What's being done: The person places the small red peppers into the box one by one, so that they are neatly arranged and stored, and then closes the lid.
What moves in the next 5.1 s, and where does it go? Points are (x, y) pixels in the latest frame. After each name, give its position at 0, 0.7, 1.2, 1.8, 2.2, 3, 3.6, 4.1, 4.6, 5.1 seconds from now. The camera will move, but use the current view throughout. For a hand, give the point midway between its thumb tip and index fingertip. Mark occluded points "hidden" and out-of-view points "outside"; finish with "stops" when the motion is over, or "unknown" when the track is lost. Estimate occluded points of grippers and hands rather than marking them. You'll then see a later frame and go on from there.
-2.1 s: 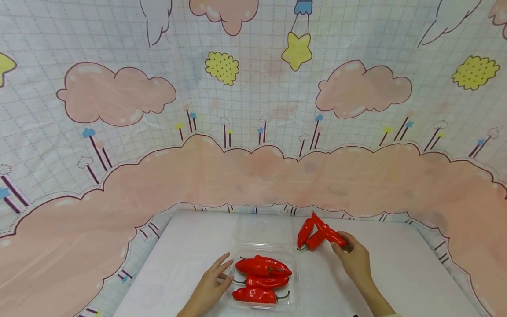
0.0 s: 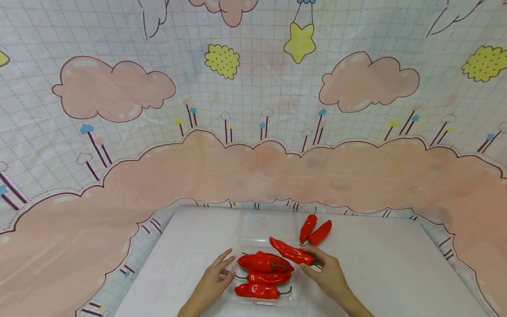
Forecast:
long red pepper: (292, 253) (283, 262) (277, 266) (269, 274) (265, 274) (262, 276) stops
right hand: (294, 256) (286, 264) (280, 269) (273, 275) (269, 275) (267, 277) (268, 278) (270, 271) (278, 260) (291, 250)

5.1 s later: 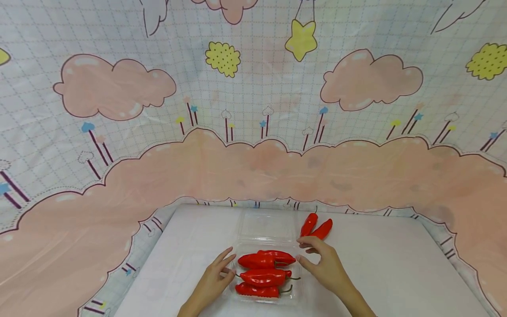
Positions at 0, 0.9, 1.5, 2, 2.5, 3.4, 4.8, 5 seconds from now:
right hand: (292, 249) (317, 235) (323, 235) (325, 233) (324, 233) (317, 231) stops

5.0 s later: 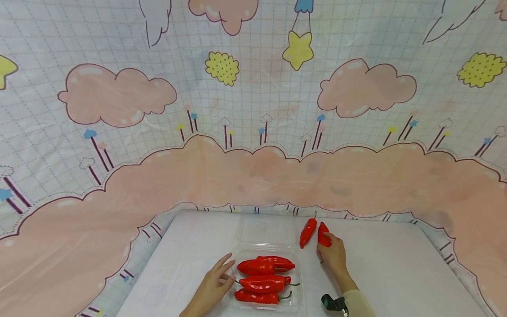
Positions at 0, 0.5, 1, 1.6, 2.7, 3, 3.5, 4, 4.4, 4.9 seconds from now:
smooth tapered red pepper: (323, 236) (325, 236) (330, 237) (338, 235) (339, 238) (337, 240) (331, 243) (322, 245) (314, 246) (303, 245)
right hand: (317, 239) (323, 240) (328, 241) (335, 238) (338, 240) (335, 242) (328, 243) (319, 245) (311, 246) (300, 245)

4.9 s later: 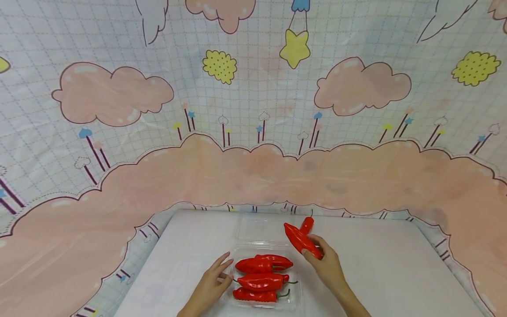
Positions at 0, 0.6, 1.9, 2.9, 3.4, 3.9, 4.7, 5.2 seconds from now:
smooth tapered red pepper: (302, 241) (290, 246) (266, 253) stops
right hand: (299, 242) (287, 246) (267, 255) (271, 253) (273, 251) (280, 244) (297, 236) (303, 234)

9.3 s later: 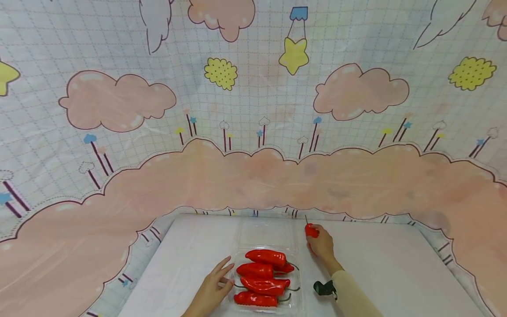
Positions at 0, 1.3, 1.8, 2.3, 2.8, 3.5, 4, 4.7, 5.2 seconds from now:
small red pepper with thin stem: (312, 233) (323, 231) (324, 229) (322, 231) (320, 234) (315, 238) (306, 243) (292, 251) (284, 255)
right hand: (306, 231) (319, 230) (321, 229) (319, 230) (317, 232) (312, 238) (302, 242) (287, 250) (279, 254)

